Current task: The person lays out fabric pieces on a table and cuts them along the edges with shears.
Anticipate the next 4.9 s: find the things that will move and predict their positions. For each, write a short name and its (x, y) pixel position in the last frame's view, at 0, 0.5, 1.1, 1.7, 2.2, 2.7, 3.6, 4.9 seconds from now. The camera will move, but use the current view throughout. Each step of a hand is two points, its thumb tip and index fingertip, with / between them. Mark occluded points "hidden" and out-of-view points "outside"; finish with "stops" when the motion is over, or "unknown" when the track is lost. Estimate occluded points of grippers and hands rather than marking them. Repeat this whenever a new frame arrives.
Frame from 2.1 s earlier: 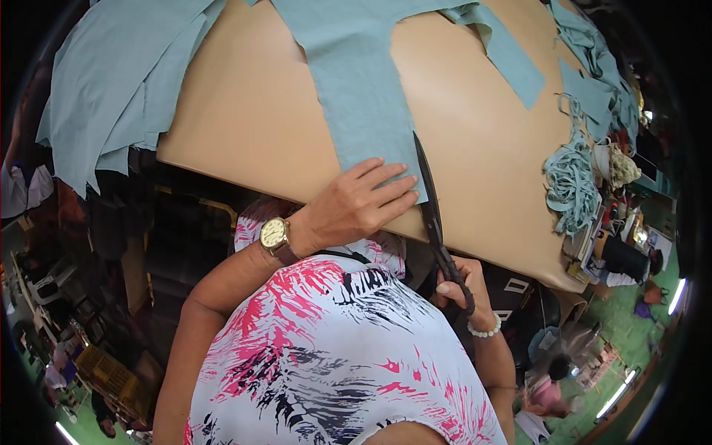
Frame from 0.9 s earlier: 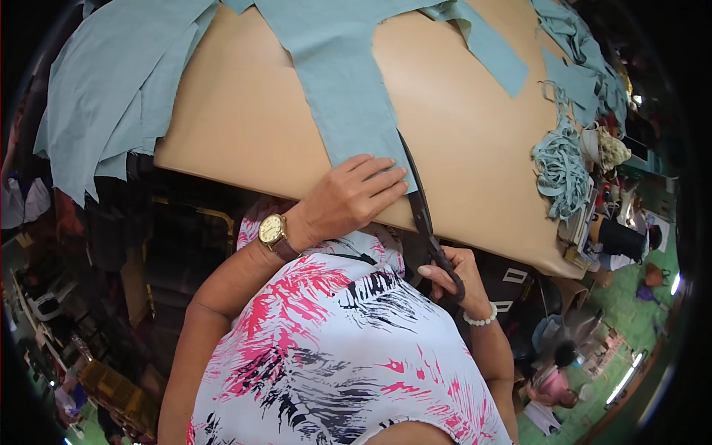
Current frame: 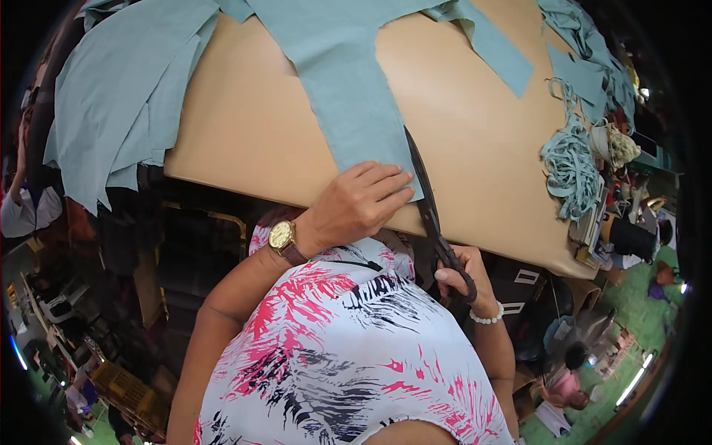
large black shears: (432, 221) (429, 211) (429, 210) (430, 212) (431, 212) (425, 215) (423, 200) (421, 208)
teal fabric garment panel: (332, 36) (328, 33) (326, 37) (326, 41) (329, 22) (332, 4) (330, 22) (325, 30)
left hand: (393, 201)/(407, 189) (392, 209)/(407, 196) (394, 213)/(408, 201) (395, 215)/(409, 202) unknown

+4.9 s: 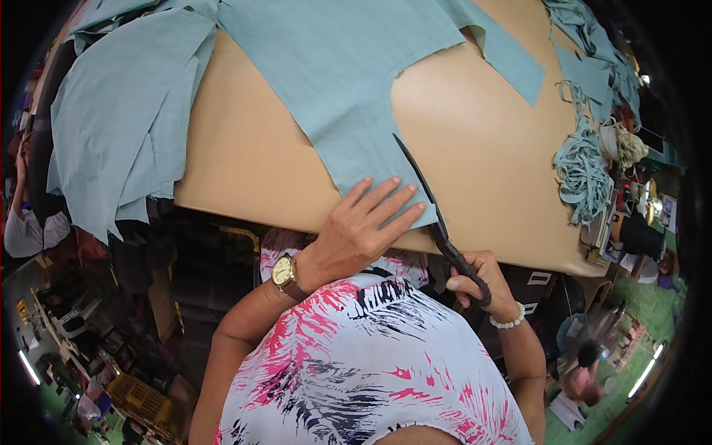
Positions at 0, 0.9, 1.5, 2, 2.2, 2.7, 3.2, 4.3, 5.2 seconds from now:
large black shears: (438, 226) (437, 219) (435, 226) (427, 236) (426, 242) (421, 250) (418, 255) (422, 267) (429, 243)
teal fabric garment panel: (332, 44) (335, 40) (331, 47) (331, 50) (331, 52) (334, 51) (340, 54) (348, 64) (362, 83)
left hand: (392, 227)/(418, 204) (374, 235)/(415, 200) (377, 245)/(416, 209) (385, 249)/(415, 213) (387, 253)/(417, 218) (389, 256)/(417, 226) (388, 260)/(416, 234) (385, 270)/(415, 248) (389, 177)/(384, 105)
right hand: (443, 282)/(460, 285) (460, 269)/(454, 276) (451, 272)/(451, 282) (438, 278)/(446, 289) (436, 279)/(442, 290) (423, 283)/(429, 294) (416, 280)/(424, 294) (404, 281)/(405, 289) (426, 299)/(437, 311)

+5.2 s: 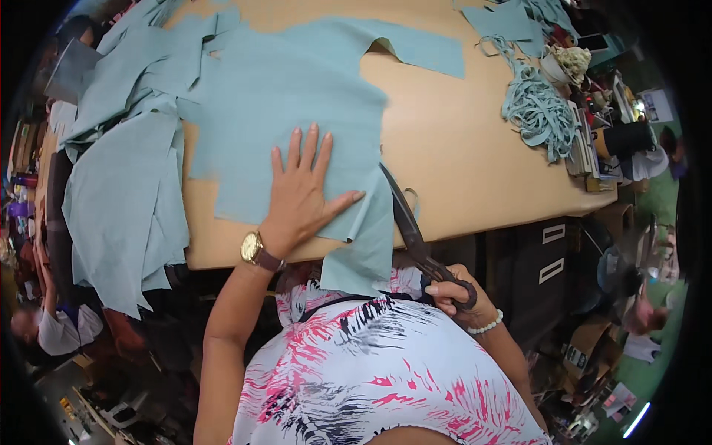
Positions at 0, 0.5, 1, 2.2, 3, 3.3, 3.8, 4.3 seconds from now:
large black shears: (412, 236) (420, 230) (415, 224) (405, 251) (399, 237) (408, 233) (423, 252) (432, 250)
teal fabric garment panel: (300, 125) (291, 139) (288, 142) (279, 160) (298, 145) (286, 146) (283, 154) (282, 163)
left hand: (353, 193)/(325, 135) (375, 207)/(329, 142) (377, 214)/(327, 148) (367, 200)/(344, 162) (363, 22)/outside (301, 158)/(268, 114) (379, 223)/(364, 171) (391, 241)/(390, 228)
right hand: (427, 288)/(444, 296) (461, 265)/(458, 281) (453, 252)/(452, 270) (413, 281)/(423, 291) (418, 276)/(437, 288) (433, 273)/(452, 285) (449, 303)/(460, 309) (478, 290)/(468, 303)

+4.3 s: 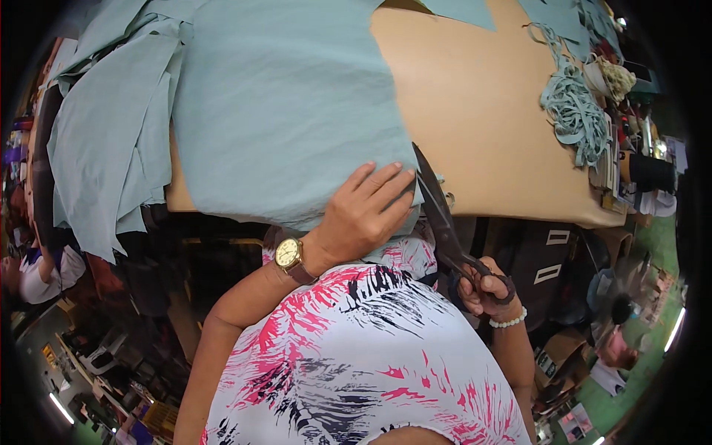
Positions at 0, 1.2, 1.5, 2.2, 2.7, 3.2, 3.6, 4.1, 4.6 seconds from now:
large black shears: (443, 226) (435, 217) (435, 221) (434, 229) (437, 231) (439, 232) (438, 235) (437, 237) (434, 241)
teal fabric garment panel: (291, 100) (290, 114) (292, 117) (294, 122) stops
left hand: (402, 208)/(404, 193) (405, 222)/(402, 217) stops
right hand: (486, 281)/(471, 292) (474, 273)/(452, 277) (476, 275)/(454, 281) (455, 284)/(448, 289) (468, 291)/(453, 292) (461, 294)/(462, 294) (455, 295)/(459, 298) (448, 298)/(453, 301) (443, 303)/(443, 304)

